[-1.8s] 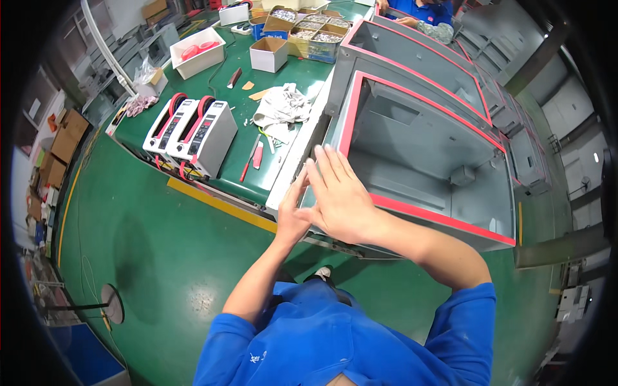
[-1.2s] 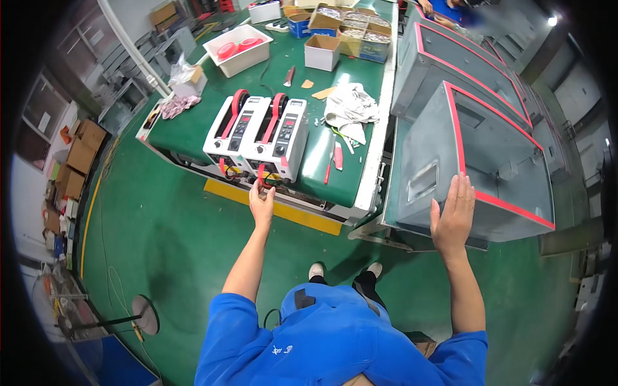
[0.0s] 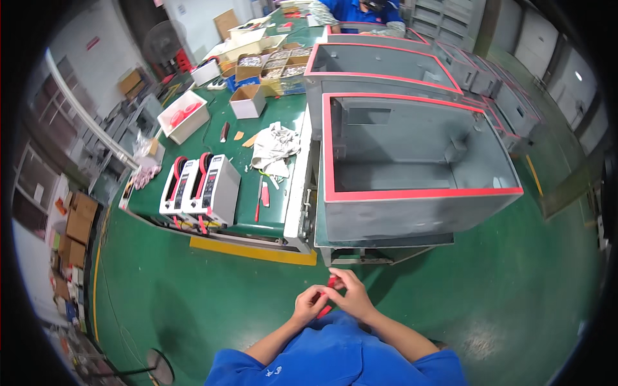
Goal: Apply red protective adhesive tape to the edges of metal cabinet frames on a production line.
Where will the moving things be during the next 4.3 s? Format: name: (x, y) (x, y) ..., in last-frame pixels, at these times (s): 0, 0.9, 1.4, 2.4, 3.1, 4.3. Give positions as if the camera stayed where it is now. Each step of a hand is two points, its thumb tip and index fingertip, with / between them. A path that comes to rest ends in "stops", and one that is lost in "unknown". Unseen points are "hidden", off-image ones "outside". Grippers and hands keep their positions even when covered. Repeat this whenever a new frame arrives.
strip of red adhesive tape: (329, 294) (429, 261) (473, 233) (553, 133) (515, 121) (504, 130)
left hand: (327, 295)/(326, 290) (395, 282)/(394, 279) (427, 257)/(426, 256) (504, 213)/(505, 210) (516, 200)/(516, 203) (514, 210)/(515, 214)
right hand: (328, 289)/(331, 271) (472, 248)/(472, 245) (511, 224)/(510, 222) (520, 136)/(519, 135) (478, 108)/(476, 108) (475, 113)/(473, 114)

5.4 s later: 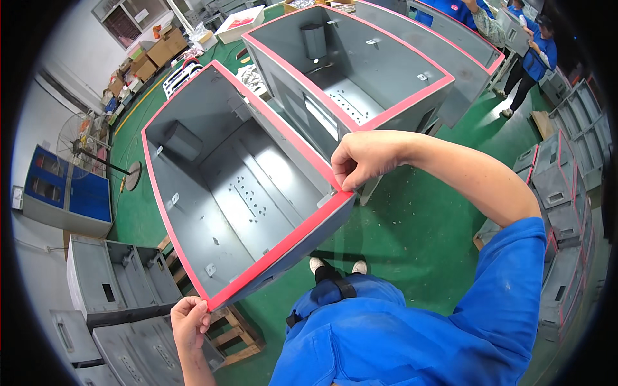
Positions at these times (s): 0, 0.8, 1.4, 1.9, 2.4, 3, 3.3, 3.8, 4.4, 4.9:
strip of red adhesive tape: (282, 248) (280, 250) (281, 250) (282, 252) (273, 258) (273, 255) (273, 256) (274, 256) (276, 256) (296, 247)
left hand: (202, 302)/(202, 306) (203, 302)/(202, 306) (204, 303)/(202, 305) (205, 303)/(204, 306) (208, 301)/(209, 305) (212, 297)/(213, 299) (212, 298)/(213, 301) (213, 300)/(215, 303) (216, 299)/(216, 302) (203, 304)/(196, 297)
right hand: (351, 189)/(352, 185) (352, 188)/(352, 185) (353, 184)/(350, 178) (353, 185)/(351, 182) (354, 182)/(354, 179) (360, 173)/(361, 168) (360, 174)/(361, 168) (360, 174)/(362, 168) (362, 172)/(362, 167) (362, 176)/(357, 173)

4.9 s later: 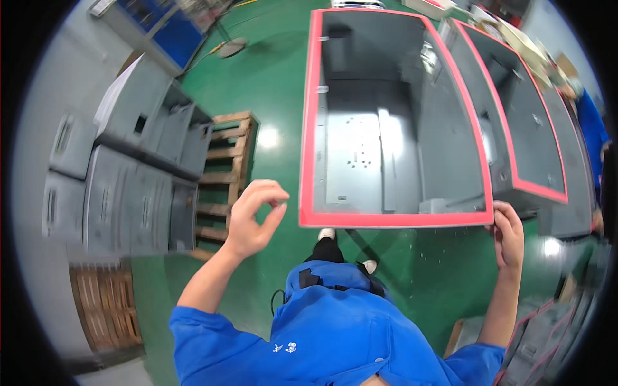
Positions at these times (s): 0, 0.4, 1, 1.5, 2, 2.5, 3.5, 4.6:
strip of red adhesive tape: (398, 220) (412, 227) (409, 229) (408, 222) (415, 216) (415, 215) (416, 216) (409, 218)
left hand: (284, 209)/(285, 198) (310, 227)/(320, 227) (307, 225)/(315, 230) (295, 224)/(302, 225) (284, 237)/(296, 218) stops
right hand: (495, 211)/(491, 205) (497, 213)/(492, 211) (496, 223)/(494, 214) (484, 222)/(484, 221) (488, 212)/(491, 210) (486, 213)/(485, 209) (484, 216)/(485, 211) (489, 209)/(486, 208)

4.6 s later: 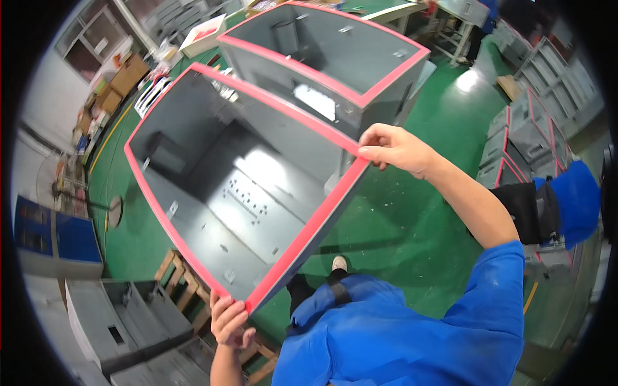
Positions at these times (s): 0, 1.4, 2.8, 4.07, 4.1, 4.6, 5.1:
strip of red adhesive tape: (309, 232) (328, 240) (289, 258) (302, 239) (302, 239) (282, 242) (282, 242)
left hand: (254, 328)/(245, 311) (261, 236)/(283, 219) (306, 238)/(326, 224) (242, 307)/(260, 303) (241, 308)/(259, 304) (219, 305)/(232, 314) (151, 217)/(151, 212)
right hand: (365, 150)/(365, 149) (395, 146)/(386, 148) (333, 234)/(321, 209) (378, 182)/(370, 152) (379, 178)/(372, 149) (277, 307)/(275, 285) (265, 270)/(319, 256)

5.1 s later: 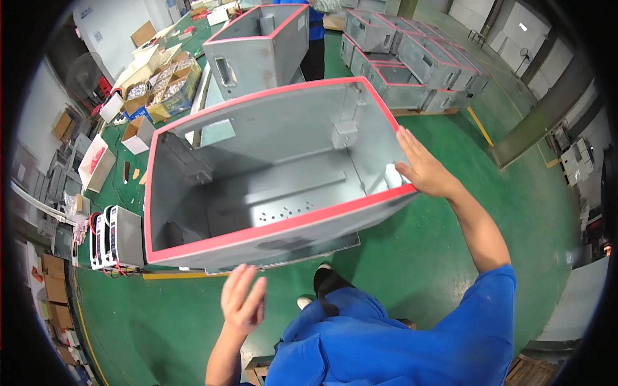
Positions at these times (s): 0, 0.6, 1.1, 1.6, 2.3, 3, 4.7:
gray metal cabinet with red-taped rim: (275, 179) (270, 183) (270, 184) (257, 131) (252, 106) (261, 100) (261, 100)
strip of red adhesive tape: (389, 118) (379, 114) (368, 103) (346, 72) (325, 49) (335, 48) (335, 48)
left hand: (261, 291)/(263, 279) (161, 264)/(143, 252) (142, 259)/(142, 246) (148, 174)/(149, 166) (159, 116)/(161, 113) (243, 291)/(249, 282) outside
right hand: (395, 166)/(400, 132) (368, 107)/(371, 87) (434, 183)/(429, 168) (397, 108)/(399, 98) (369, 71)/(366, 69) (311, 366)/(308, 365) unknown

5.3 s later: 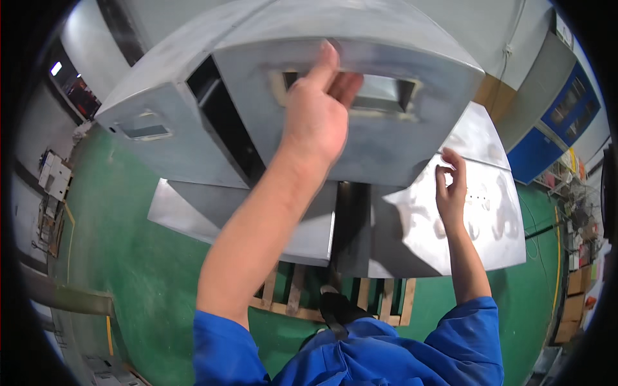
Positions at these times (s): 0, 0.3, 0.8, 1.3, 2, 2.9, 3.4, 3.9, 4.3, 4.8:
bare gray metal cabinet: (343, 96) (352, 104) (351, 220) (342, 234) (317, 172) (293, 286) outside hidden outside outside
left hand: (324, 52)/(335, 57) (328, 24)/(326, 37) (243, 97)/(262, 84) (137, 320)/(152, 267) (176, 379)/(177, 320) outside unknown
right hand: (439, 169)/(447, 151) (432, 222)/(438, 204) (449, 203)/(452, 189) (429, 205)/(435, 191) (371, 12)/(354, 22) (392, 69)/(364, 86) (242, 300)/(227, 279) outside outside outside

